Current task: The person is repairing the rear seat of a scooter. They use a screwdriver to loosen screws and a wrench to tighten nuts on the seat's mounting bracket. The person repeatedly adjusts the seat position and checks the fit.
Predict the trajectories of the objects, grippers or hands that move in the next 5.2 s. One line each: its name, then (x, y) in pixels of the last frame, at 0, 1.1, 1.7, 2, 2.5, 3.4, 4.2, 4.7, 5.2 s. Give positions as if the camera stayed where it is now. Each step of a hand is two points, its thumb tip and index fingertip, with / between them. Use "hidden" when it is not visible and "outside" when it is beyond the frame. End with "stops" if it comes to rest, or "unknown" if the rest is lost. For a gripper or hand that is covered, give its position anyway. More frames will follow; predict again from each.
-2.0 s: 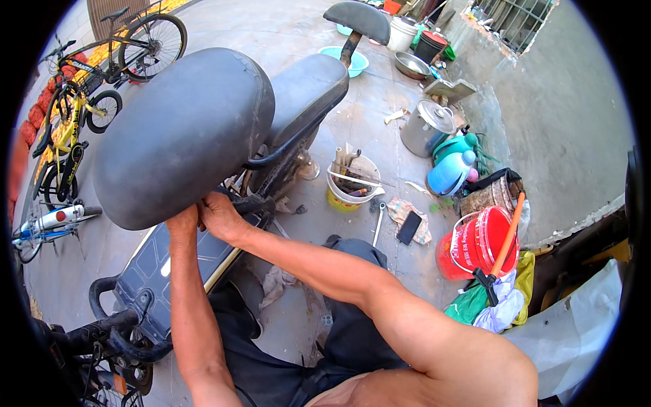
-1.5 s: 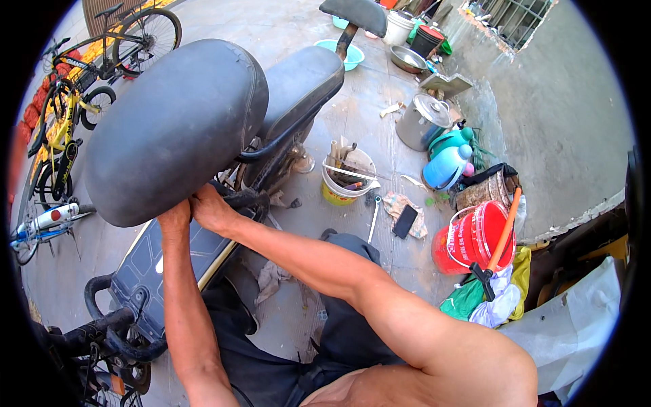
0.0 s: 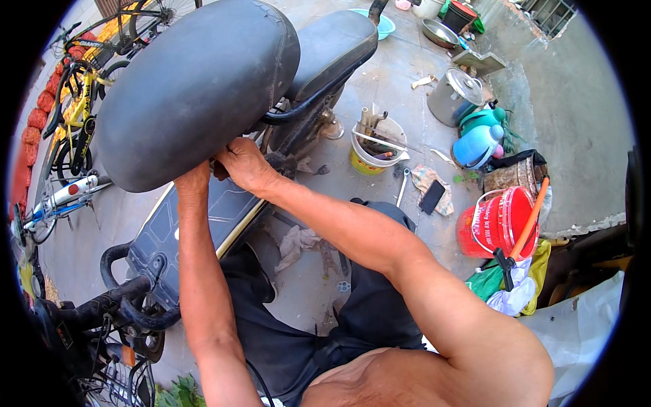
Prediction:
small metal open-end wrench: (228, 150) hidden (236, 140) (239, 142) (234, 142) hidden hidden hidden hidden
left hand: (204, 138)/(198, 132) (200, 137)/(189, 129) (198, 133)/(189, 127) (200, 133)/(189, 125) (200, 133)/(186, 124) (186, 135)/(182, 131) (174, 131)/(167, 120) (173, 126)/(167, 120) (171, 135)/(166, 126)
right hand: (213, 143)/(215, 163) (199, 146)/(195, 155) (221, 138)/(222, 150) (225, 138)/(223, 150) (224, 139)/(220, 147) (205, 144)/(200, 143) (188, 145)/(183, 144) (213, 136)/(213, 145) (217, 140)/(221, 150)

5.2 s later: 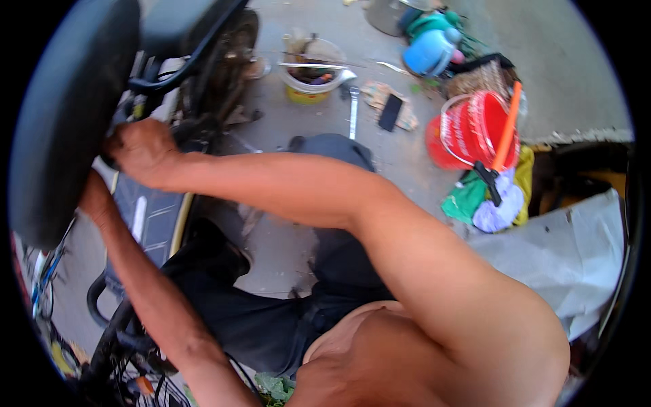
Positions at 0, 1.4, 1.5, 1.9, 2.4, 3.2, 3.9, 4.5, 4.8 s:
left hand: (81, 157)/(74, 149) (100, 133)/(87, 128) (102, 131)/(88, 124) (103, 131)/(90, 126) (108, 114)/(96, 110) (112, 139)/(98, 132) (116, 137)/(101, 131) stops
right hand: (108, 143)/(121, 149) (113, 137)/(123, 141) (112, 142)/(120, 146) (121, 143)/(120, 141) (124, 100)/(137, 114) (122, 135)/(132, 139) (116, 139)/(123, 134) (109, 148)/(107, 143) (105, 147)/(104, 144)

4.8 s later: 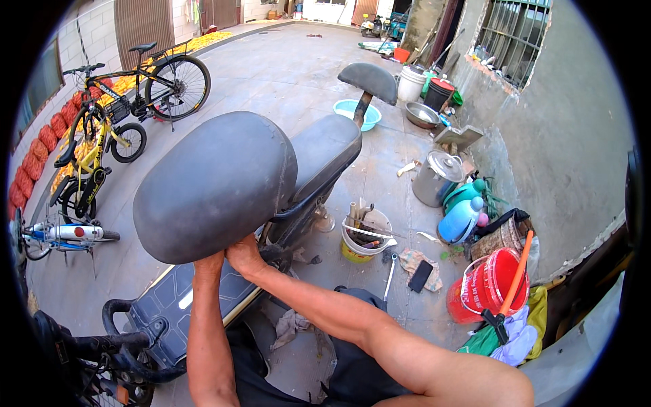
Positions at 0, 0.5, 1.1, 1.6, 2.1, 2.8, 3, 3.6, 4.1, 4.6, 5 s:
left hand: (219, 229)/(207, 216) (221, 231)/(209, 217) (214, 252)/(209, 246) (193, 244)/(189, 233) (199, 245)/(197, 234) (202, 241)/(203, 244) (205, 243)/(206, 247) (218, 241)/(223, 248) (216, 233)/(212, 224) (224, 224)/(214, 211) (228, 227)/(215, 211)
right hand: (219, 229)/(217, 226) (212, 233)/(214, 218) (216, 231)/(215, 219) (222, 216)/(227, 219) (224, 216)/(228, 218) (223, 220)/(225, 221) (223, 219)/(225, 222) (221, 233)/(224, 240) (234, 230)/(238, 228) (234, 230)/(237, 237) (239, 236)/(240, 237)

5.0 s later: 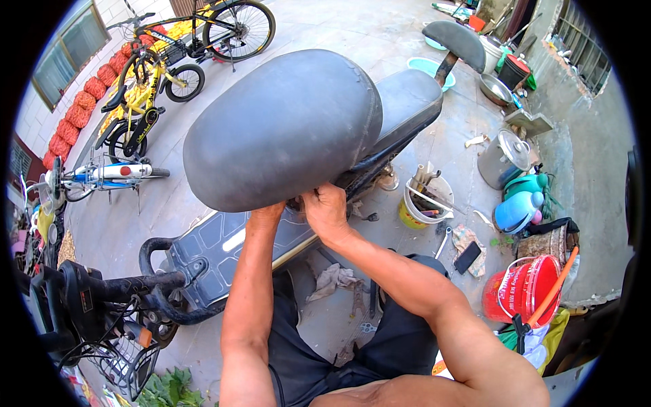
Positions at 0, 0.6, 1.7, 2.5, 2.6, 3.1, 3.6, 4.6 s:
right hand: (301, 184)/(301, 185) (301, 184)/(304, 181) (292, 183)/(293, 184) (290, 186)/(288, 183) (289, 187)/(287, 183) (295, 186)/(294, 183) (291, 184)/(288, 181) (289, 185)/(287, 181)

